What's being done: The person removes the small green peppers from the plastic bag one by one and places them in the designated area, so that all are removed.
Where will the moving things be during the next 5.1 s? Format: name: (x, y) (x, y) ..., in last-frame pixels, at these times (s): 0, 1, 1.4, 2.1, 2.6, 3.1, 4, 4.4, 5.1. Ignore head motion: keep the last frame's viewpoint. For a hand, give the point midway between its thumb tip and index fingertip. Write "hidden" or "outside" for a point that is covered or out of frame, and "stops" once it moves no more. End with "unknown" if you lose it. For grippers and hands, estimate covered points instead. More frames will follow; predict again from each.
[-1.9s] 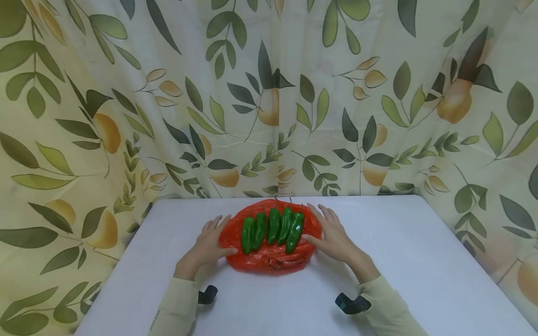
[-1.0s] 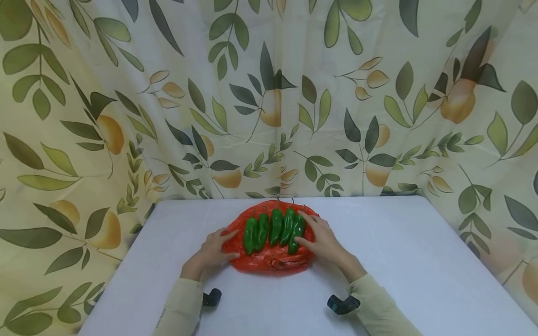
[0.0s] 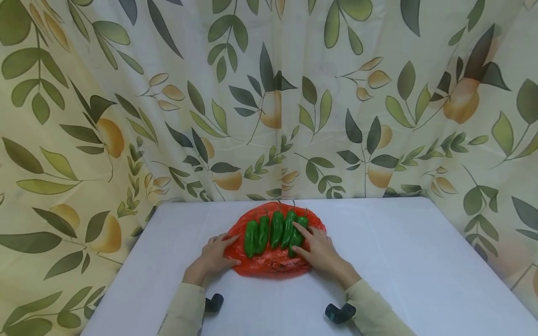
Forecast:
small green pepper: (298, 235) (312, 225) (321, 222) (338, 222) (338, 231) (334, 230) stops
right hand: (302, 235) (315, 224) (324, 219) (342, 216) (342, 226) (343, 226) (344, 218) (335, 215) (305, 225)

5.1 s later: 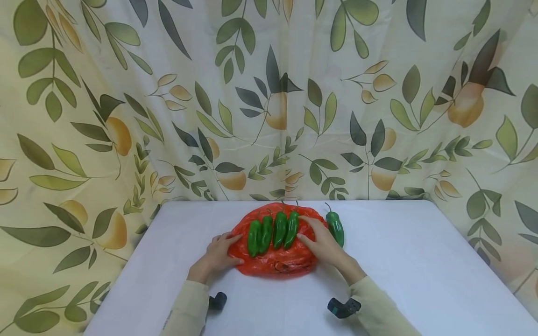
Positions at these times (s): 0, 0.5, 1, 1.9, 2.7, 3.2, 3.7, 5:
small green pepper: (292, 230) (292, 230) (292, 230) (293, 231) (299, 230) (307, 232) (320, 229) (352, 227)
right hand: (308, 226) (299, 228) (296, 227) (297, 230) (304, 229) (312, 231) (324, 227) (358, 225)

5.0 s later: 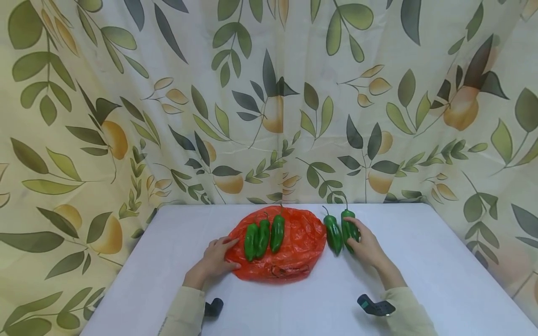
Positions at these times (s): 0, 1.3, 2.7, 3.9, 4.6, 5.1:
small green pepper: (277, 233) (277, 233) (277, 233) (278, 234) (290, 234) (304, 239)
right hand: (355, 228) (353, 230) (305, 226) (282, 231) (294, 232) (308, 237)

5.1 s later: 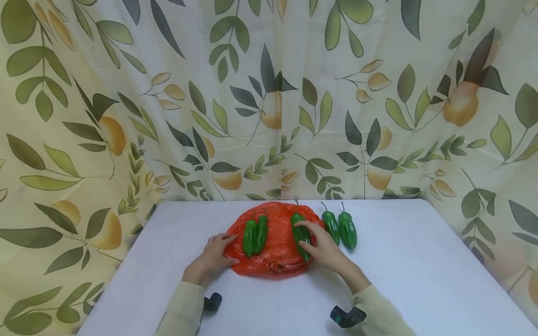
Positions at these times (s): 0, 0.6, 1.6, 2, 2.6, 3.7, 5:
small green pepper: (302, 235) (324, 228) (361, 221) (366, 227) (365, 232) stops
right hand: (306, 233) (330, 226) (367, 219) (371, 222) (370, 227) (371, 222) (315, 225)

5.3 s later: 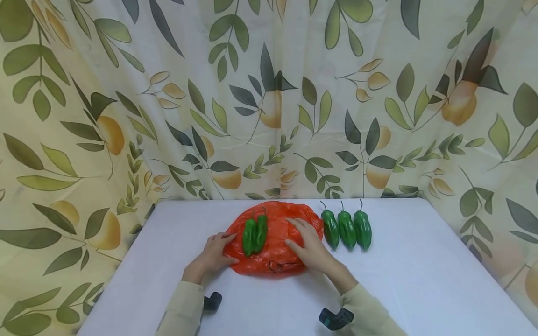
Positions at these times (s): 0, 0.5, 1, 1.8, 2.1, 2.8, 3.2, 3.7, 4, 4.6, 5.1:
small green pepper: (261, 232) (261, 232) (261, 232) (261, 232) (264, 231) (268, 234) (271, 234) (288, 233) (300, 232) (327, 226) (336, 222)
right hand: (295, 230) (279, 232) (271, 232) (265, 235) (270, 234) (274, 235) (277, 236) (293, 233) (307, 232) (334, 227) (343, 224)

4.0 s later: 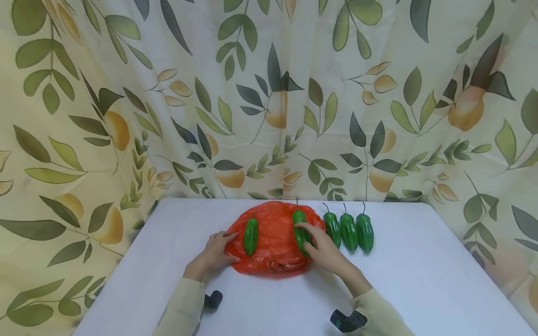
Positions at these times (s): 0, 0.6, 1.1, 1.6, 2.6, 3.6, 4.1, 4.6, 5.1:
small green pepper: (303, 232) (330, 228) (339, 224) (348, 223) (378, 223) (381, 232) stops
right hand: (309, 233) (337, 229) (345, 226) (355, 224) (382, 224) (387, 232) (389, 223) (353, 220) (305, 228)

